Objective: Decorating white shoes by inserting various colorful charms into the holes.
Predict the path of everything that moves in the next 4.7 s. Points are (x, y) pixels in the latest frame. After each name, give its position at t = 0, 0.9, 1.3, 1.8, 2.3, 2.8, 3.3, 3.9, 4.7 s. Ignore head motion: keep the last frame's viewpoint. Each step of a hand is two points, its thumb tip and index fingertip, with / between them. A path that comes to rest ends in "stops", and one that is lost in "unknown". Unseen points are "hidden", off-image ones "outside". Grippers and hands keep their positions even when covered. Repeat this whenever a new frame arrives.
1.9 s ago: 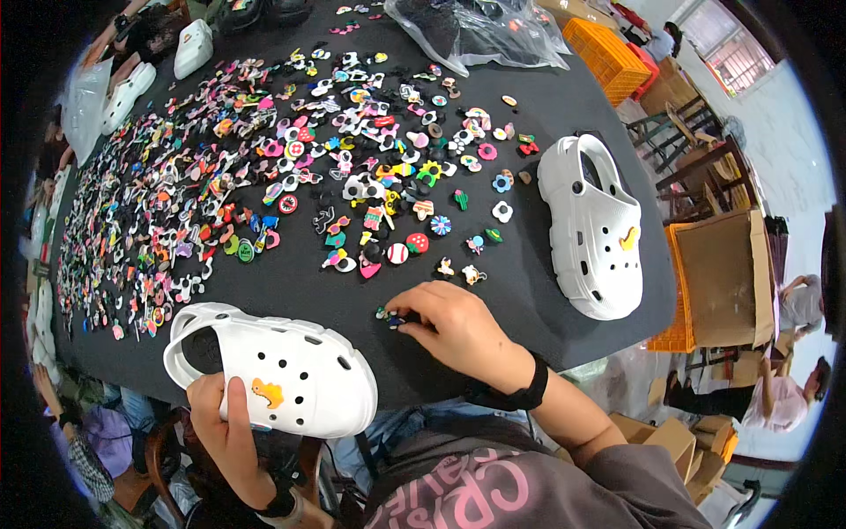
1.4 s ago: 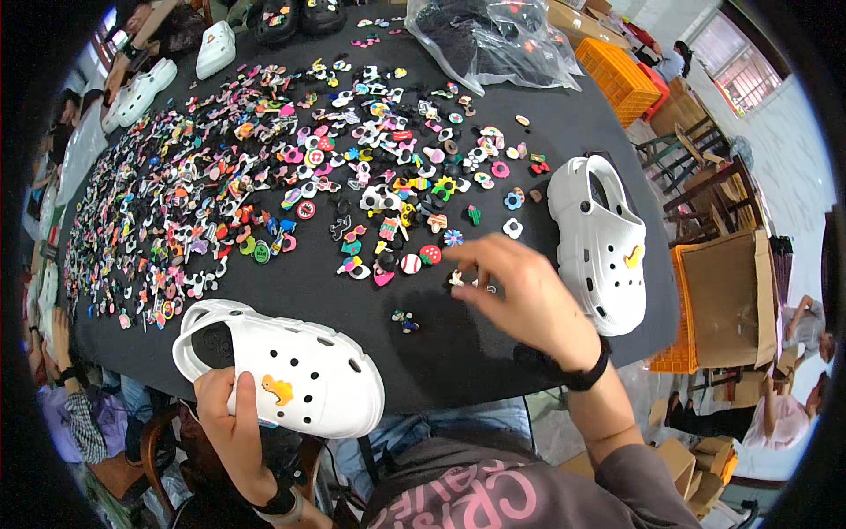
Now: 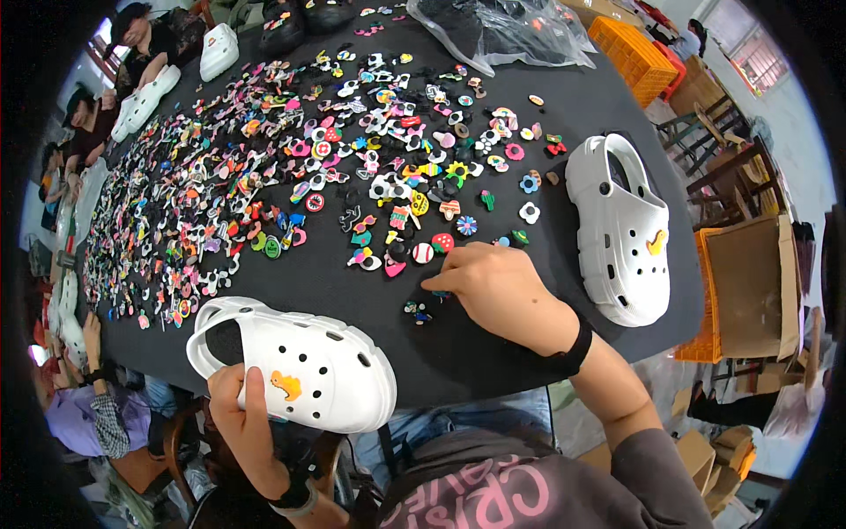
lime green charm: hidden (392, 267) (390, 300) (384, 288) stops
left hand: (254, 374)/(253, 376) (265, 371)/(258, 371) (264, 368)/(259, 367) (259, 368)/(256, 368) (247, 370)/(248, 370) (239, 379)/(242, 387) (232, 368)/(255, 367) (308, 412)/(262, 375) (312, 401)/(267, 373)
right hand: (459, 287)/(440, 287) (407, 274)/(394, 258) (400, 302)/(390, 286) (426, 374)/(414, 349) (528, 335)/(525, 324) (519, 344)/(518, 333) (530, 328)/(527, 323) (531, 415)/(497, 362) (402, 191)/(401, 186)

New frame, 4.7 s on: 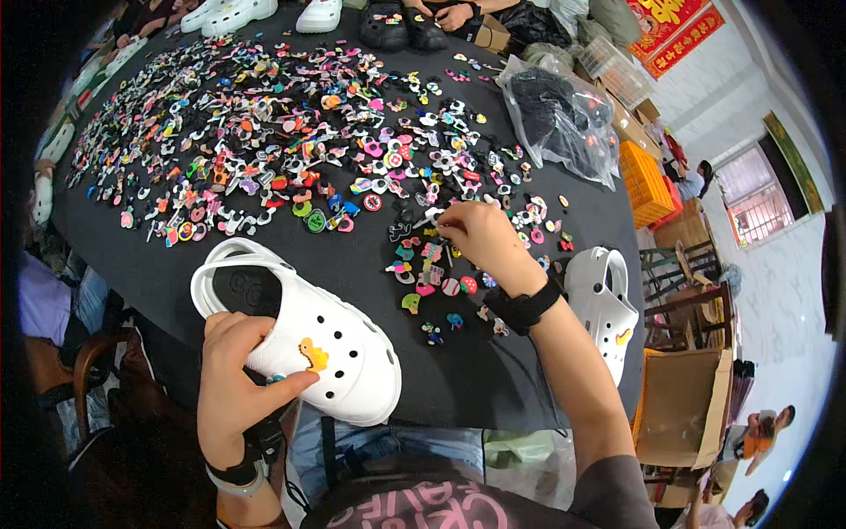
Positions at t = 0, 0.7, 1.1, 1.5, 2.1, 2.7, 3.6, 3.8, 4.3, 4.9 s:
white and orange cartoon animal charm: (501, 327) (501, 327) (501, 327) (501, 327) (501, 327) (501, 327) (497, 345) (493, 361) (427, 366) (343, 321)
left hand: (311, 382)/(274, 337) (302, 380)/(268, 333) (301, 379)/(269, 333) (306, 379)/(272, 331) (294, 381)/(265, 332) (276, 378)/(254, 327) (271, 371)/(250, 327) (262, 337)/(261, 322) (282, 333)/(275, 323) (286, 336)/(280, 326)
right hand: (444, 229)/(444, 224) (472, 259)/(464, 253) (461, 243)/(459, 231) (462, 249)/(459, 233) (499, 269)/(495, 251) (506, 391)/(513, 361) (501, 355)/(503, 338) (503, 369)/(498, 353) (447, 378)/(453, 374) (371, 334)/(358, 319)

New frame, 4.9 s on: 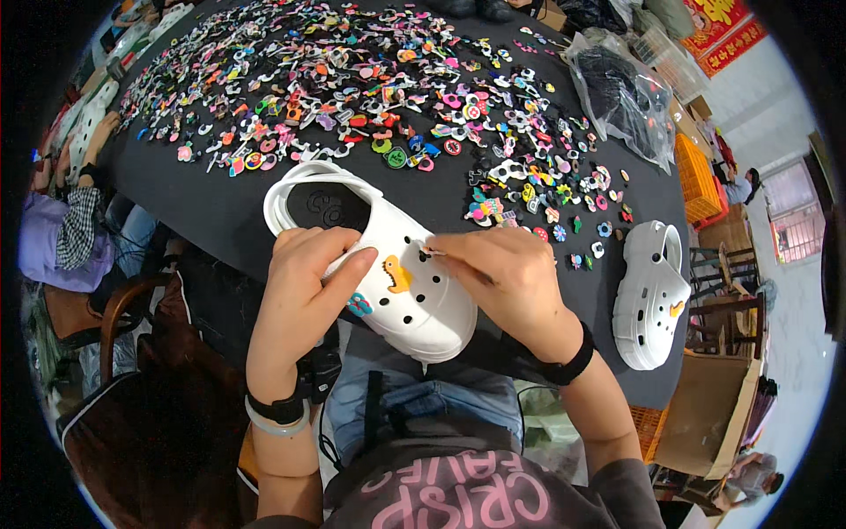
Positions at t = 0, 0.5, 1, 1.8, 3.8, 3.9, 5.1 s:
white and orange cartoon animal charm: (426, 247) (417, 257) (408, 259) (396, 261) (428, 257) stops
small black, white and tan character charm: (550, 265) (550, 265) (550, 265) (550, 265) (677, 322) (679, 312) (654, 306)
left hand: (363, 258)/(355, 250) (365, 263)/(353, 254) (319, 257)/(315, 241) (320, 258)/(318, 256) (607, 364)/(622, 336) (615, 360)/(629, 332) (647, 308)/(647, 293)
right hand: (452, 263)/(442, 246) (447, 309)/(426, 273) (377, 313)/(383, 299) (531, 338)/(518, 322) (657, 330)/(668, 309) (664, 328)/(674, 309) (666, 293)/(668, 279)

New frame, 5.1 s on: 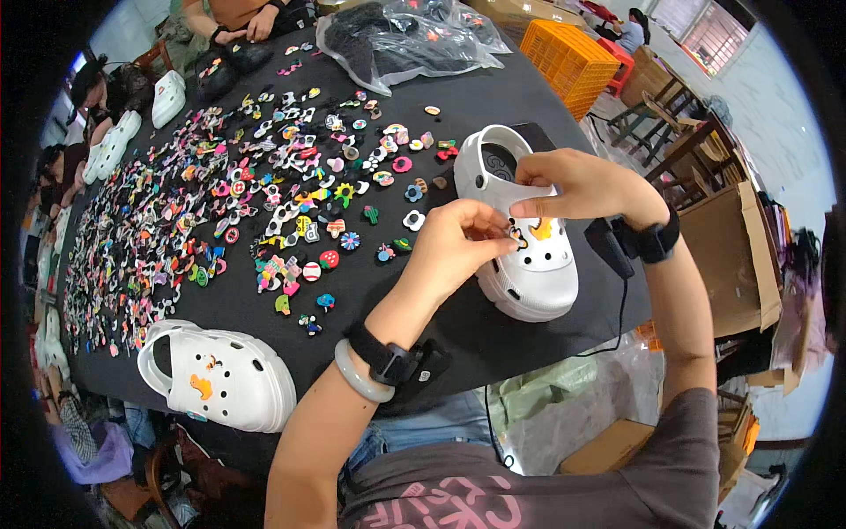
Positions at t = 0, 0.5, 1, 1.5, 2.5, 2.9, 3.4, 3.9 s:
left hand: (510, 243)/(504, 224) (531, 242)/(513, 217) (523, 246)/(510, 218) (523, 253)/(515, 229) (501, 277)/(486, 258) (408, 389)/(397, 370) (207, 436)/(200, 437) (197, 404)/(180, 391)
right hand: (517, 212)/(523, 189) (529, 232)/(507, 197) (532, 242)/(509, 209) (544, 231)/(543, 206) (505, 247)/(502, 227) (592, 253)/(595, 220) (507, 337)/(514, 296) (429, 351)/(422, 309)

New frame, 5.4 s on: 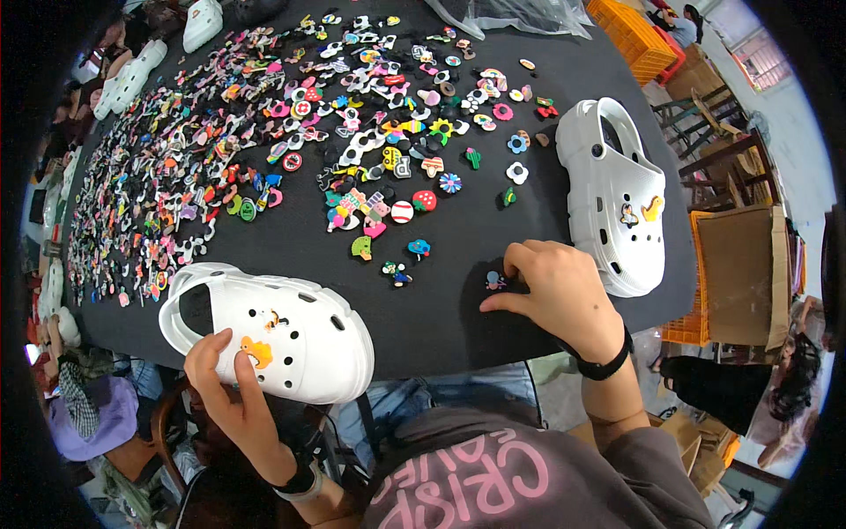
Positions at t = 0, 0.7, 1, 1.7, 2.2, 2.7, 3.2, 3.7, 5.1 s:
white clog with yellow dinosaur and teal charms: (274, 333) (272, 335) (272, 334) (273, 334) (271, 333) (272, 330) (270, 329) (272, 326) (253, 318)
green flying saucer charm: (509, 197) (509, 197) (509, 197) (509, 197) (509, 197) (509, 197) (509, 203) (526, 332) (290, 361)
left hand: (236, 358)/(221, 336) (231, 357)/(221, 334) (226, 358)/(217, 337) (236, 355)/(224, 337) (234, 354)/(222, 333) (240, 354)/(231, 332) (247, 351)/(237, 332) (254, 349)/(240, 328) (258, 345)/(247, 326)
right hand: (494, 302)/(523, 275) (528, 308)/(526, 268) (518, 302)/(514, 268) (504, 298)/(514, 285) (502, 296)/(505, 270) (538, 243)/(543, 203) (531, 238)/(512, 201) (531, 346)/(533, 321) (336, 396)/(309, 350)

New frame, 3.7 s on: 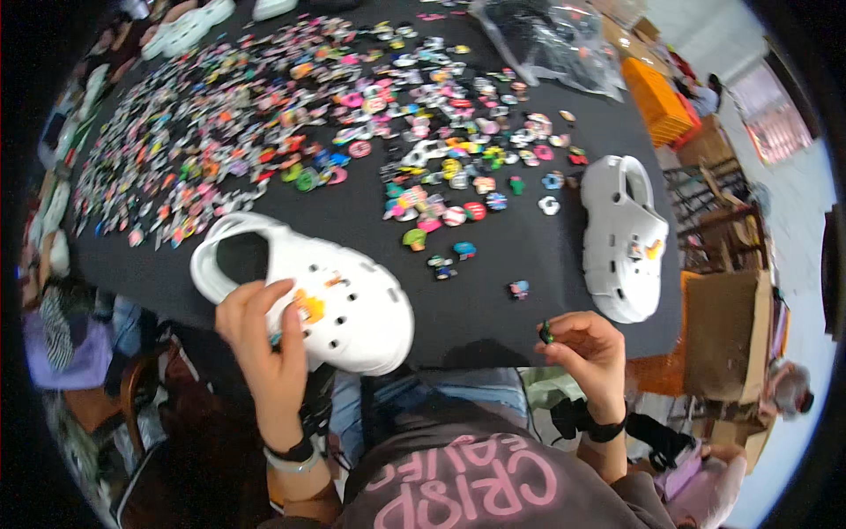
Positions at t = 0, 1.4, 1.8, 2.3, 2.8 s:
white clog with yellow dinosaur and teal charms: (312, 294) (298, 280) (298, 278) (309, 297) (309, 297)
green flying saucer charm: (546, 333) (337, 324) stops
left hand: (287, 312)/(280, 288) (298, 307)/(292, 286) (299, 307)/(287, 289) (227, 327)/(217, 293) (354, 395)/(356, 397)
right hand: (546, 348)/(550, 327) (369, 369)/(356, 319) (335, 373)/(347, 345) (508, 361)/(498, 333) (553, 231)/(553, 200)

